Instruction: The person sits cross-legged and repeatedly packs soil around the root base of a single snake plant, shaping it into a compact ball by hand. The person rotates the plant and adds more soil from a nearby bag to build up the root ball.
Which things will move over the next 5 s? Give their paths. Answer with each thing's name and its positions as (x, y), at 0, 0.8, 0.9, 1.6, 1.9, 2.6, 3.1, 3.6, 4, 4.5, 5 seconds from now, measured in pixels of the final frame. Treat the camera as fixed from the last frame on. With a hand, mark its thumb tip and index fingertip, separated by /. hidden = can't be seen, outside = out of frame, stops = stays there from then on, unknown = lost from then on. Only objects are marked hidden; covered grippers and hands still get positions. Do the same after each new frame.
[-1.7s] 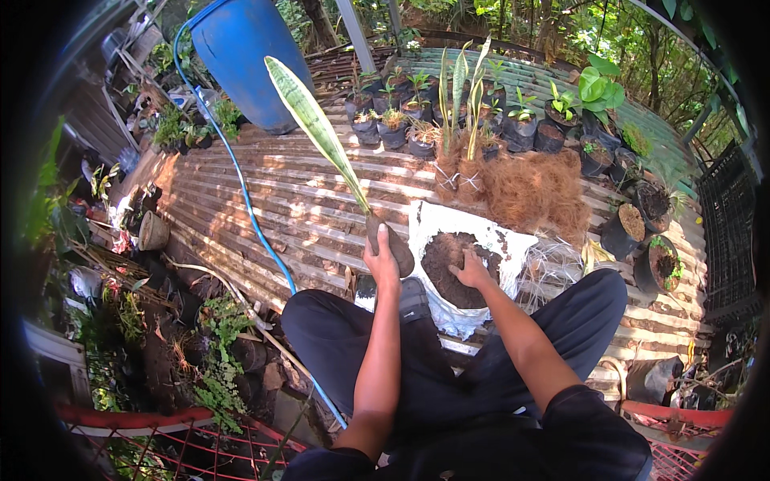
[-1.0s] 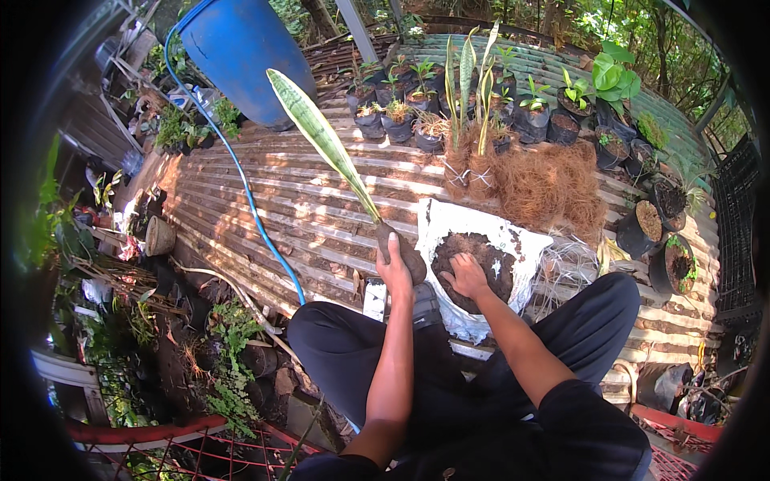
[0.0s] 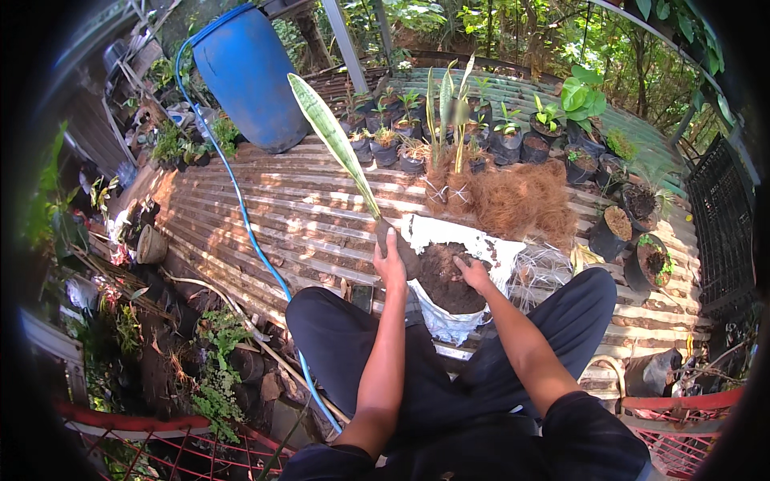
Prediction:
snake plant with soil root ball: (357, 176) (374, 173) (376, 169) (380, 170) (377, 174) (376, 172) (383, 169) (382, 169) (382, 173) (393, 170) (391, 173)
clump of dark soil: hidden (479, 259) (478, 259) (468, 252) (471, 249) (470, 244) (475, 252) (476, 253) (468, 246) (474, 245) (475, 244)
left hand: (388, 231)/(391, 232) (403, 235)/(401, 236) (405, 235)/(403, 235) (408, 236)/(407, 238) (402, 240)/(404, 243) (403, 240)/(405, 243) (408, 239)/(411, 241) (406, 239)/(409, 240) (403, 240)/(412, 241) (424, 249)/(419, 234) (434, 252)/(417, 233)
right hand: (455, 259)/(461, 263) (473, 233)/(471, 242) (476, 230)/(476, 249) (471, 235)/(463, 243) (473, 231)/(466, 233) (480, 227)/(468, 233) (471, 238)/(463, 235) (469, 239)/(466, 235) (472, 235)/(462, 232) (469, 239)/(464, 232) (466, 243)/(464, 235)

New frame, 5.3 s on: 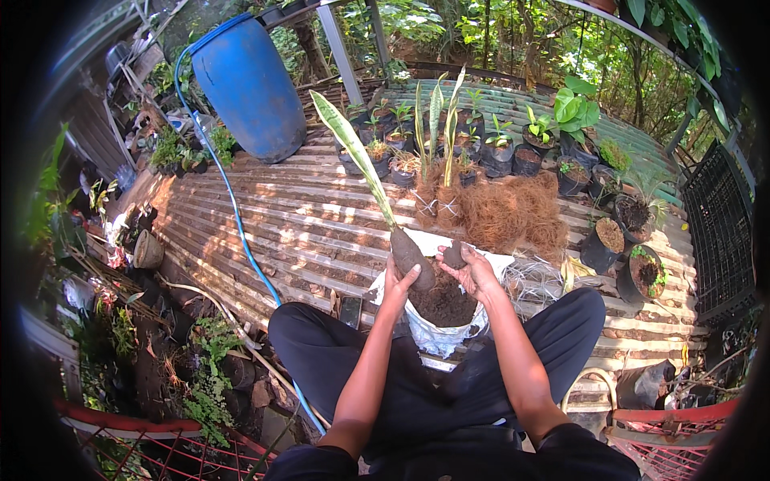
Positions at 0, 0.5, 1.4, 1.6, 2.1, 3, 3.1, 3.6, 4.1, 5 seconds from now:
snake plant with soil root ball: (377, 189) (377, 189) (378, 192) (378, 187) (374, 195) (371, 196) (379, 196) (455, 193) (501, 185) (441, 188)
left hand: (419, 266)/(404, 248) (418, 267)/(403, 247) (419, 272)/(403, 252) (420, 268)/(405, 248) (399, 260)/(409, 254) (408, 255)/(406, 248) (416, 258)/(407, 250) (443, 274)/(419, 248) (399, 262)/(427, 256) (410, 268)/(451, 265)
right hand: (461, 246)/(452, 243) (461, 246)/(453, 246) (463, 251)/(458, 253) (463, 246)/(457, 247) (461, 246)/(449, 250) (406, 288)/(426, 248) (414, 278)/(431, 246) (430, 265)/(430, 259) (448, 249)/(442, 248) (428, 286)/(430, 255)

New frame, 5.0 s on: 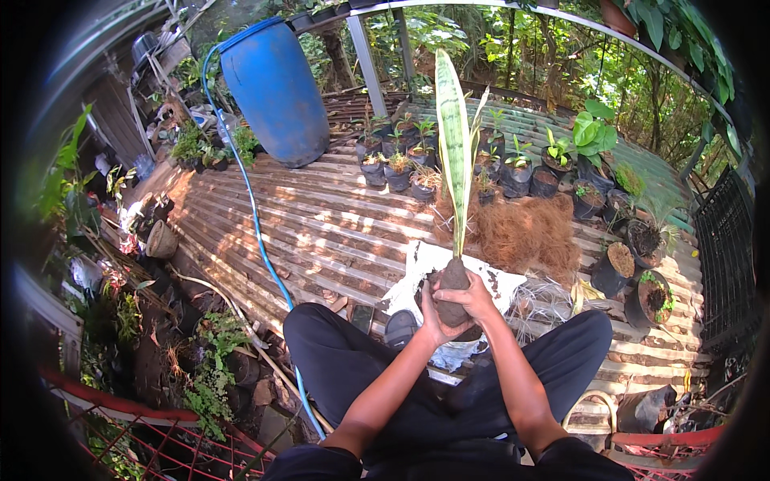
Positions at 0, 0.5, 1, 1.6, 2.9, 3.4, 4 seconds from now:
snake plant with soil root ball: (461, 204) (479, 206) (465, 202) (452, 202) (457, 199) (457, 199) (469, 198)
left hand: (425, 280)/(465, 280) (411, 280)/(455, 276) (408, 281)/(449, 274) (401, 280)/(439, 273) (412, 282)/(453, 274) (406, 281)/(443, 275) (410, 284)/(454, 278)

